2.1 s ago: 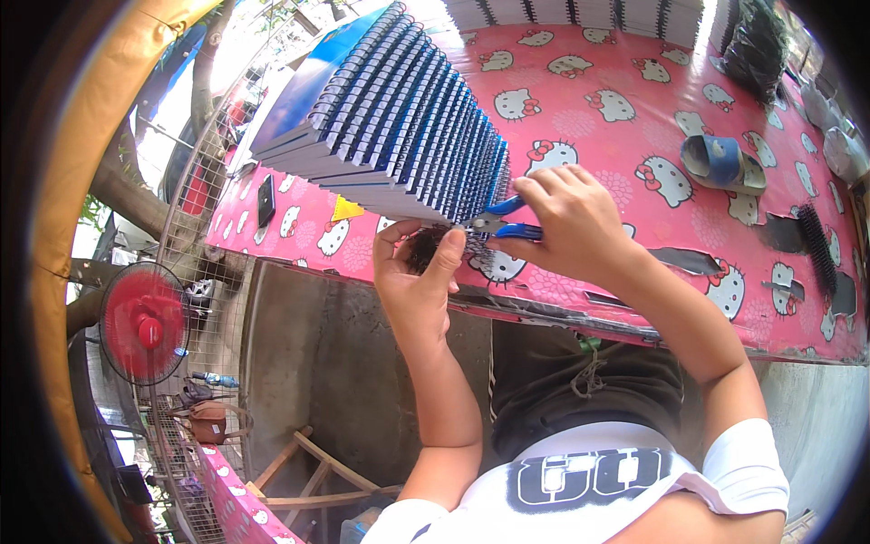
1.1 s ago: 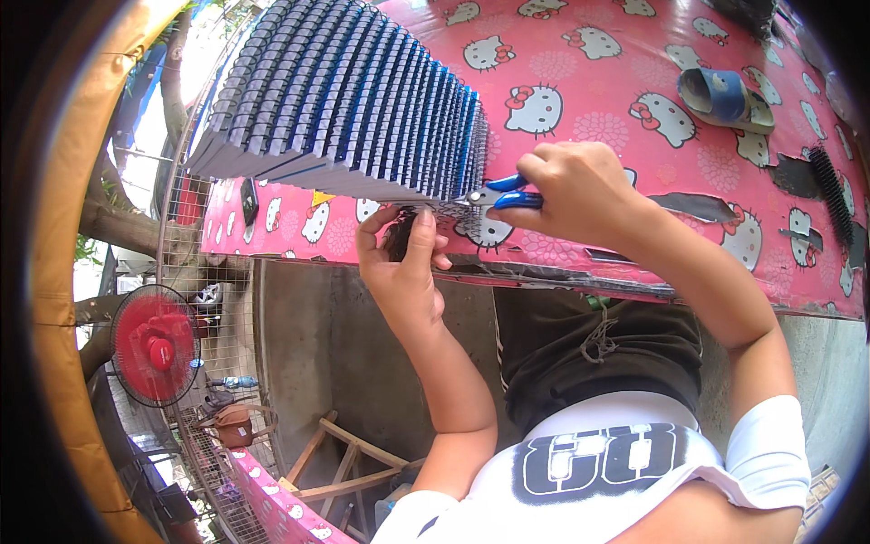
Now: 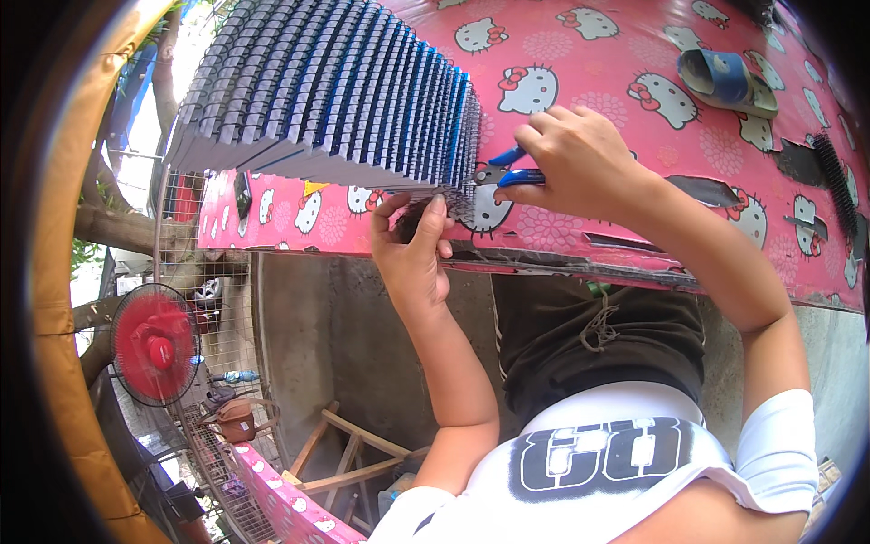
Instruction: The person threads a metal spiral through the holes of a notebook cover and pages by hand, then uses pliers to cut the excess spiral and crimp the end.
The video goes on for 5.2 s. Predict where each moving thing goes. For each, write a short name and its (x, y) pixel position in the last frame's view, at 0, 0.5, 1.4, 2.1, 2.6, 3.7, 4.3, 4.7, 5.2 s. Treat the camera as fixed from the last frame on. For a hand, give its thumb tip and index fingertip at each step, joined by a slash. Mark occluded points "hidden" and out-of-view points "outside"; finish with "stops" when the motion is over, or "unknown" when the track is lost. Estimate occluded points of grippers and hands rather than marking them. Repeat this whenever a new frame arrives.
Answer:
blue-handled cutting pliers: (507, 170) (495, 179) (506, 185) (494, 184) (558, 152) (612, 138) (612, 138) (618, 140) (612, 160)
bunch of black wire offcuts: (413, 220) (427, 218) (429, 218) (453, 221) (477, 232) (490, 234) (532, 187) outside hidden
left hand: (440, 198)/(403, 196) (450, 196)/(422, 194) (460, 205)/(435, 201) (473, 214)/(448, 205) (493, 225)/(477, 210) (461, 212)/(481, 186) (509, 151)/(522, 139) outside unknown
right hand: (497, 189)/(532, 151) (500, 197)/(531, 160) (519, 204)/(545, 170) (517, 192)/(528, 149) (572, 176)/(588, 129) (585, 192)/(581, 183) (617, 169)/(599, 104) (609, 179)/(597, 118) (601, 209)/(584, 146)

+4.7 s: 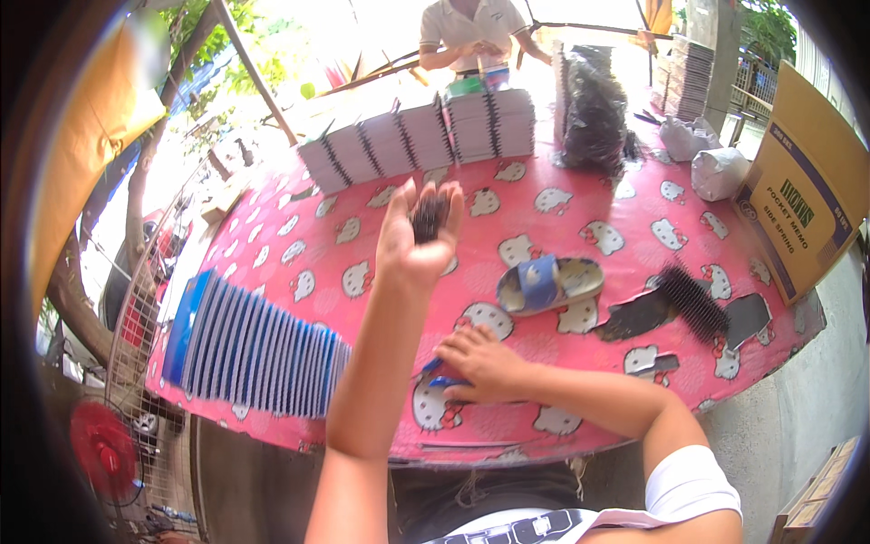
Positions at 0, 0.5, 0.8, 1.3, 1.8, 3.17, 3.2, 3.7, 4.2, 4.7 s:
blue-handled cutting pliers: (438, 374) (441, 385) (441, 392) (440, 394) (449, 380) (211, 406) (215, 407) (222, 409) (233, 408) (237, 402)
left hand: (410, 180)/(424, 189) (597, 34)/(590, 28) (619, 75)/(607, 69) (622, 47)/(608, 44) (433, 43)/(431, 42) (233, 343)/(223, 345) (233, 344)/(224, 347) (221, 334)/(229, 360) (205, 336)/(238, 363) (220, 340)/(243, 367)
right hand: (448, 395)/(438, 348) (445, 418)/(428, 372) (448, 421)/(430, 380) (452, 417)/(431, 376) (468, 406)/(450, 365) (267, 417)/(248, 378) (266, 417)/(254, 381) (268, 419)/(263, 382) (276, 415)/(273, 388) (286, 412)/(276, 377)

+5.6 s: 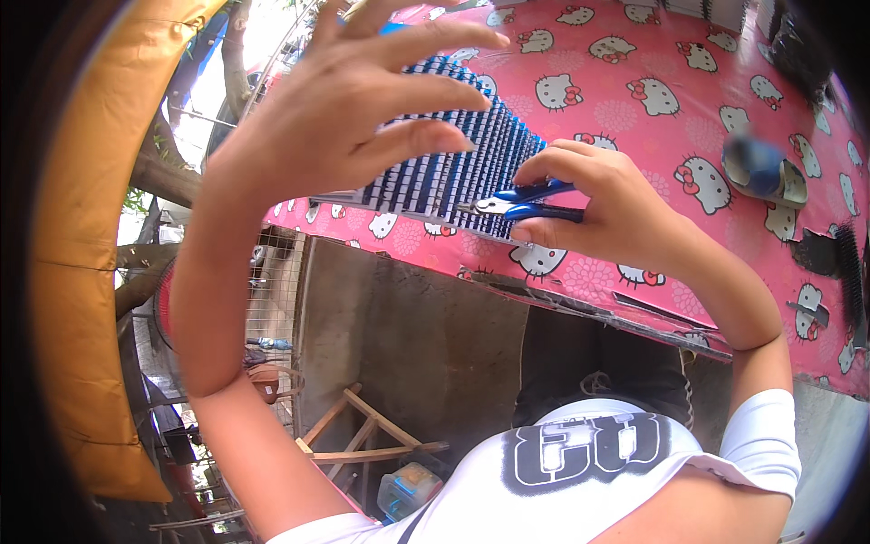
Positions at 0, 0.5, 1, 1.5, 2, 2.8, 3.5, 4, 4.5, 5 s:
blue-handled cutting pliers: (522, 204) (506, 206) (492, 211) (499, 216) (500, 226) (510, 219) (527, 237) (521, 229) (531, 227) (535, 230)
left hand: (458, 153)/(463, 100) (404, 210)/(448, 182) (423, 204)/(449, 188) (427, 201)/(465, 185) (430, 203)/(466, 182) (432, 199)/(475, 180) (448, 195)/(500, 185) (443, 197)/(495, 182) (448, 201)/(506, 187) (449, 205)/(509, 188)
right hand: (522, 233)/(523, 183) (517, 230)/(514, 175) (495, 227)/(520, 208) (501, 227)/(519, 215) (509, 240)/(524, 212) (522, 237)/(524, 195) (520, 241)/(537, 227) (525, 241)/(542, 219) (532, 247)/(541, 218) (533, 248)/(540, 224)

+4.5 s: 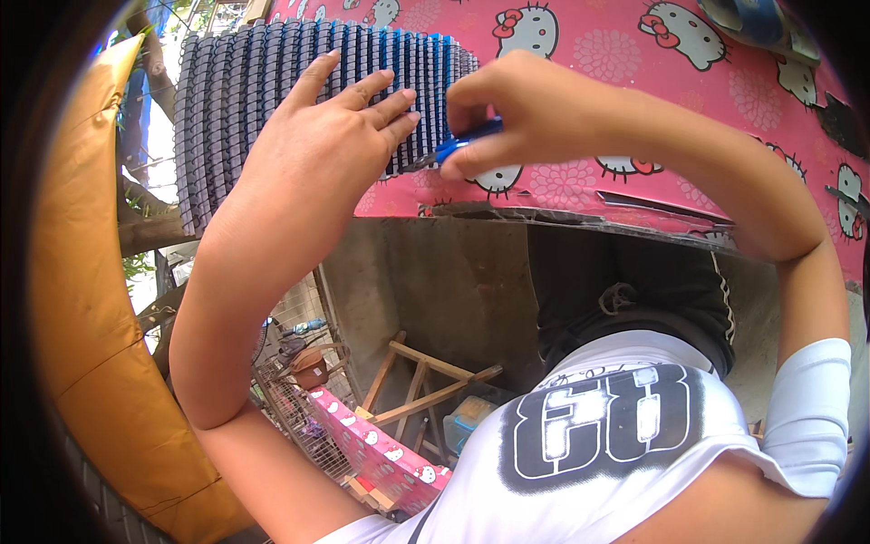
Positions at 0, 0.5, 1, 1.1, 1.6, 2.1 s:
blue-handled cutting pliers: (455, 146) (464, 146) (471, 145) (478, 155) (466, 152) (485, 142)
left hand: (341, 158)/(406, 110) (347, 160)/(412, 110) (358, 150)/(415, 113) (359, 150)/(419, 112) (359, 150)/(432, 111) (360, 155)/(435, 112)
right hand: (461, 170)/(467, 130) (466, 169)/(471, 136) (472, 165)/(467, 122) (468, 170)/(485, 145) (483, 167)/(491, 138) (485, 164)/(489, 130)

